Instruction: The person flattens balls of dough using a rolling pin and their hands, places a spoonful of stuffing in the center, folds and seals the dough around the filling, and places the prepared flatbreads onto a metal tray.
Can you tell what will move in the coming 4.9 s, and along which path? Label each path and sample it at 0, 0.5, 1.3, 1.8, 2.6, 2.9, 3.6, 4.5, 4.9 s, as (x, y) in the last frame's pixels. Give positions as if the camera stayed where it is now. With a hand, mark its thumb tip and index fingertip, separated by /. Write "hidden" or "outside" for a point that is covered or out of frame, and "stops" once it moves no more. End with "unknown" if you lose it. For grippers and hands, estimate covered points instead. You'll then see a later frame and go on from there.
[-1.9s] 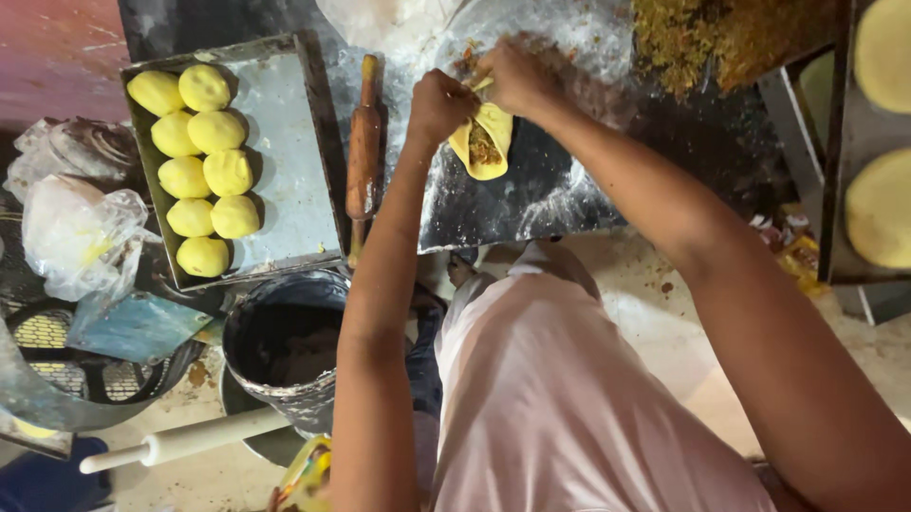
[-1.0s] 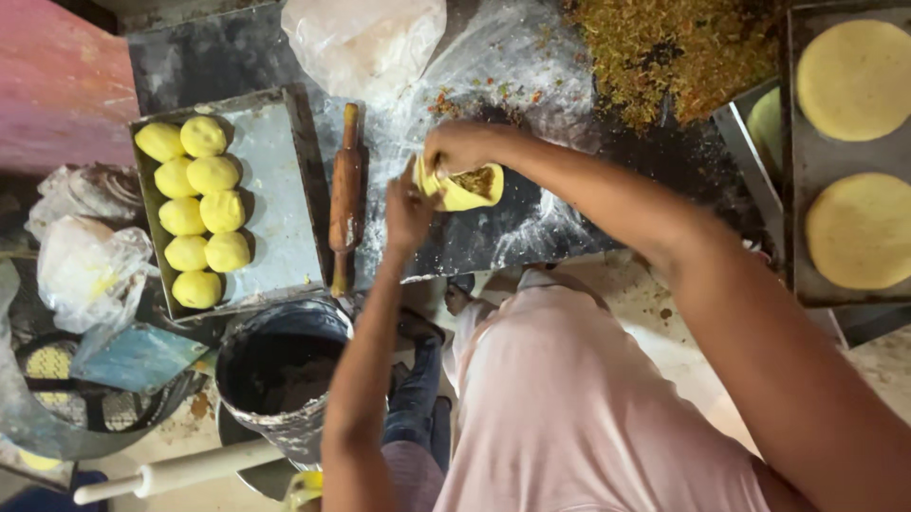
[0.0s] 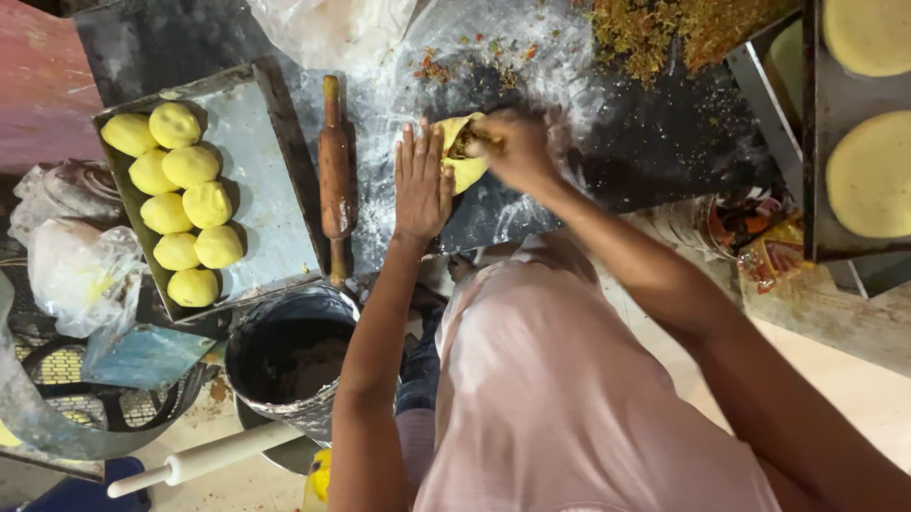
stuffed yellow flatbread dough: (458, 152) (468, 156) (453, 163) (453, 159) (448, 165) (436, 159) (439, 167) (392, 220) (397, 224)
left hand: (447, 166)/(434, 128) (450, 166)/(443, 125) (442, 163)/(446, 129) (442, 165)/(452, 143) (435, 156)/(428, 120) (407, 159)/(375, 127) (413, 183)/(375, 139) (364, 222)/(376, 198) (365, 230)/(380, 204)
right hand: (480, 139)/(483, 120) (476, 126)/(465, 109) (469, 149)/(466, 141) (476, 167)/(478, 150) (446, 151)/(446, 145) (440, 168)/(441, 145) (443, 166)/(438, 159) (413, 136)/(395, 99) (493, 81)/(491, 34)

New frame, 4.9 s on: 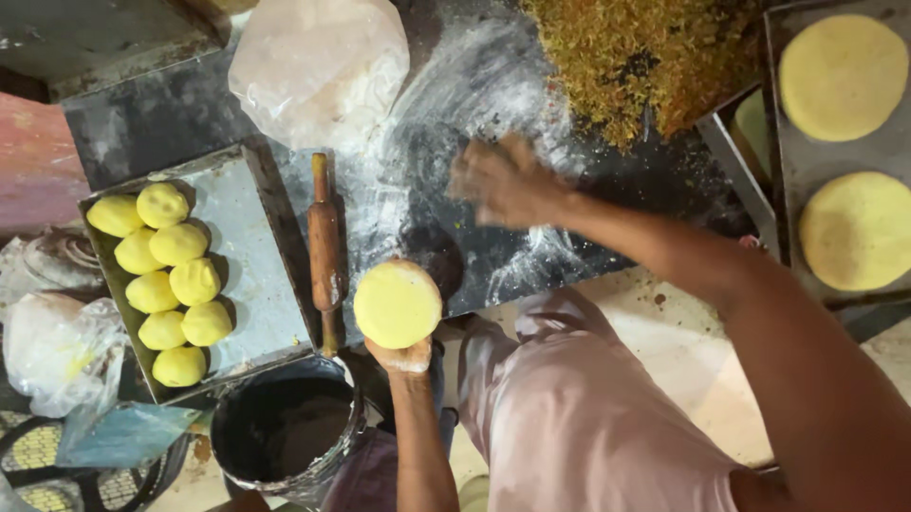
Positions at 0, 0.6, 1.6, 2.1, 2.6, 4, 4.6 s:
stuffed yellow flatbread dough: (397, 304) (404, 340) (356, 279) (454, 217) (466, 204) (475, 216) (480, 206)
left hand: (366, 314)/(379, 285) (367, 345)/(388, 308) (340, 292)/(327, 260) (364, 241)/(376, 213) (438, 267)/(453, 239) (409, 257)/(430, 224) (382, 219)/(411, 187)
right hand: (485, 165)/(479, 122) (315, 114)/(307, 107) (539, 184)/(529, 167) (478, 209)/(468, 172) (451, 157)/(451, 151) (442, 174)/(454, 123) (471, 149)/(481, 124)

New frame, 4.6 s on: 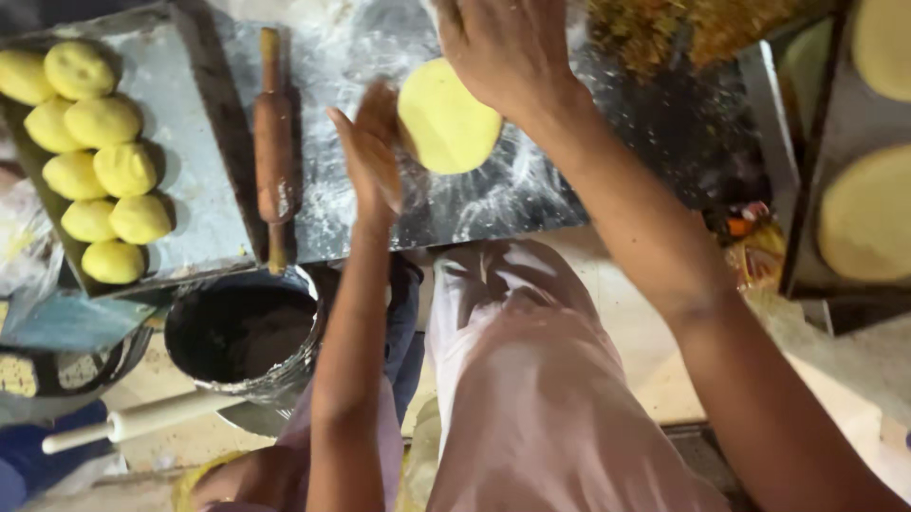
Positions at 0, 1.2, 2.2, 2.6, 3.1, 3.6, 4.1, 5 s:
stuffed yellow flatbread dough: (448, 117) (408, 139) (422, 127) (417, 126) (406, 128) (402, 121) (393, 123) (379, 123)
left hand: (329, 117)/(372, 83) (309, 180)/(350, 130) (304, 143)/(358, 113) (314, 159)/(360, 134) (270, 109)/(337, 90) (262, 144)/(330, 119) (282, 153)/(326, 127) (377, 195)/(355, 149)
right hand: (444, 40)/(462, 8) (369, 82)/(377, 14) (374, 98)/(381, 41) (365, 30)/outside (426, 78)/(455, 23) (335, 93)/(350, 37) (360, 22)/outside (346, 32)/outside

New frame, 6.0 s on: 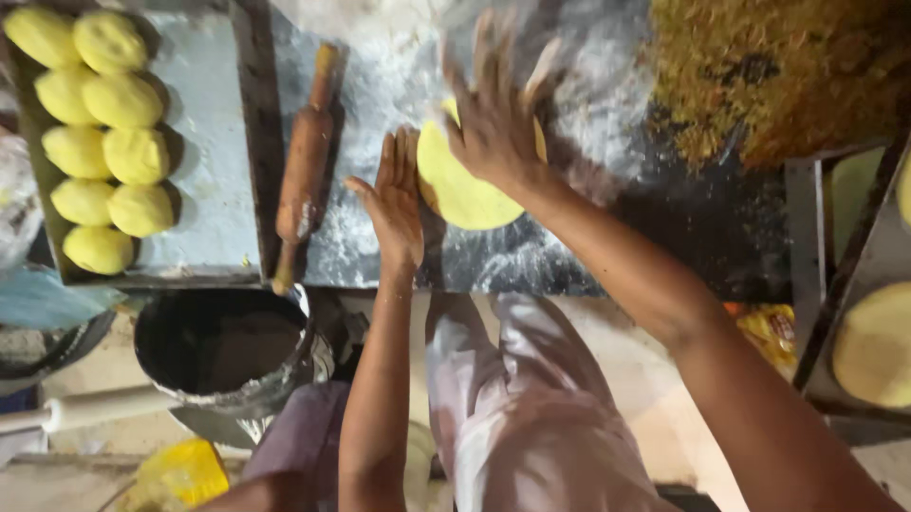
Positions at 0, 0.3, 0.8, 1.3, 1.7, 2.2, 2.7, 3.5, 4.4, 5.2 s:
stuffed yellow flatbread dough: (480, 165) (484, 155) (485, 165) (480, 161) (479, 159) (474, 155) (473, 161) (743, 284) outside hidden
plain yellow dough piece: (141, 209) (141, 209) (141, 209) (141, 209) (141, 209) (141, 209) (141, 209) hidden hidden (90, 166)
left hand: (350, 182)/(394, 133) (370, 229)/(397, 170) (398, 255)/(422, 205) (392, 266)/(425, 220) (385, 253)/(434, 217) (369, 265)/(424, 242) (384, 262)/(401, 264) (719, 286)/(711, 257) (605, 216)/(611, 174) (305, 124)/(262, 99)
right hand: (434, 99)/(448, 36) (426, 156)/(426, 98) (445, 99)/(459, 34) (388, 104)/(391, 33) (443, 119)/(468, 57) (456, 48)/outside (483, 143)/(495, 111) (783, 321)/(798, 269) outside (117, 179)/(79, 147)

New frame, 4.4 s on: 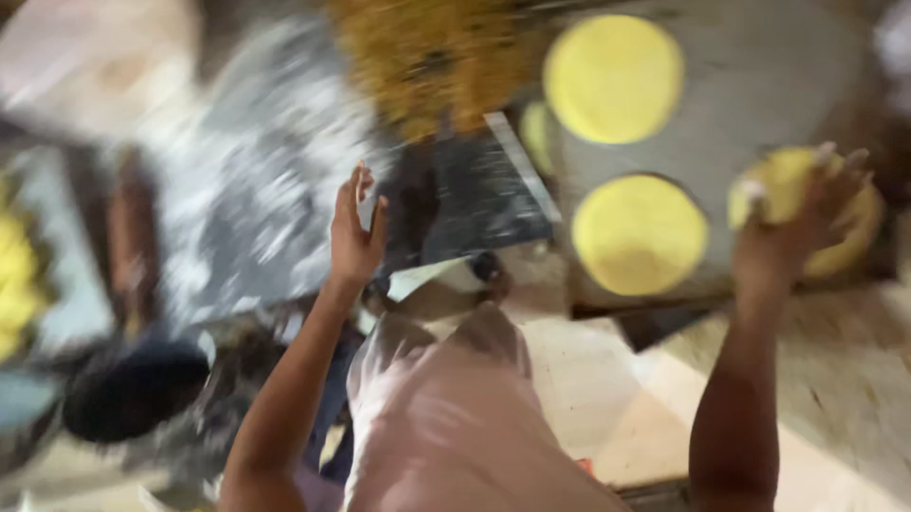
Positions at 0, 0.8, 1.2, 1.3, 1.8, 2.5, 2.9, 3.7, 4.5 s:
plain yellow dough piece: hidden (26, 280) (233, 188) (264, 183) (254, 168) (208, 162) (265, 171) (293, 173) (207, 167)
brown wooden rolling pin: (132, 242) (132, 242) (132, 242) (132, 242) (136, 200) (139, 194) (154, 199) (268, 171) (202, 265)
left hand: (383, 201)/(360, 165) (144, 203)/(103, 195) (178, 202)/(130, 189) (178, 198)/(131, 185) (179, 206)/(129, 194) (179, 226)/(132, 204) (179, 224)/(147, 213) (270, 177)/(246, 145) (211, 275)/(181, 257)
right hand: (726, 193)/(798, 156) (42, 287)/(8, 271) (242, 206)/(197, 180) (281, 207)/(254, 154) (255, 178)/(233, 130) (176, 104)/(185, 31) (242, 139)/(244, 78) (341, 103)/(326, 59) (209, 144)/(210, 131)

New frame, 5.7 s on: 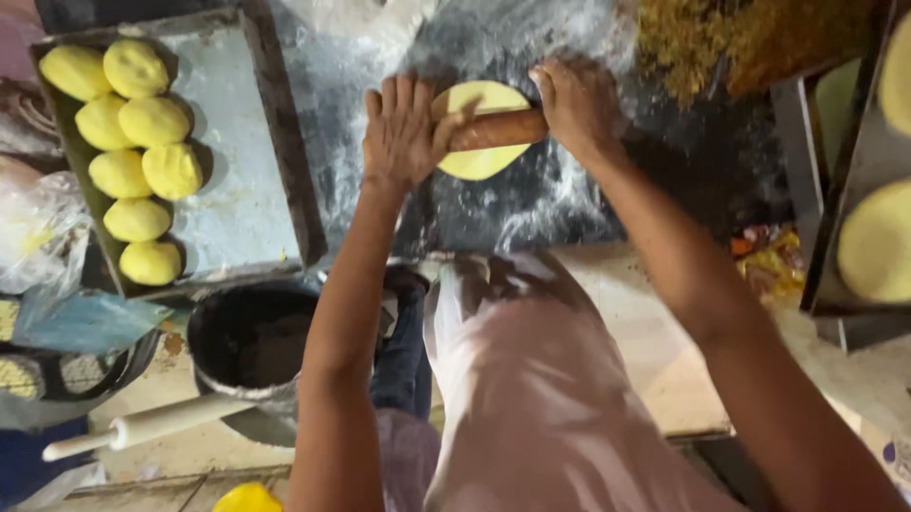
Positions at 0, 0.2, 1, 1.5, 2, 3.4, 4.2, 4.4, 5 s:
plain yellow dough piece: (480, 129) (474, 136) (460, 129) (468, 131) (489, 123) (450, 127) (465, 148) (453, 154) (471, 175)
brown wooden rolling pin: (487, 131) (474, 100) (461, 246) (474, 202) (493, 93) (467, 149) (474, 218) (355, 184) (366, 173)
left hand: (455, 122)/(424, 85) (439, 54)/(405, 10) (421, 266)/(408, 242) (432, 223)/(408, 194) (453, 48)/(430, 2) (425, 164)/(403, 134) (443, 242)/(409, 214) (366, 237)/(330, 237) (372, 223)/(330, 215)
right hand: (541, 78)/(539, 74) (535, 24)/(538, 21) (475, 90)/(485, 66) (537, 132)/(539, 120) (579, 53)/(583, 50) (531, 108)/(531, 101) (551, 160)/(553, 135) (462, 106)/(472, 76) (511, 194)/(508, 166)

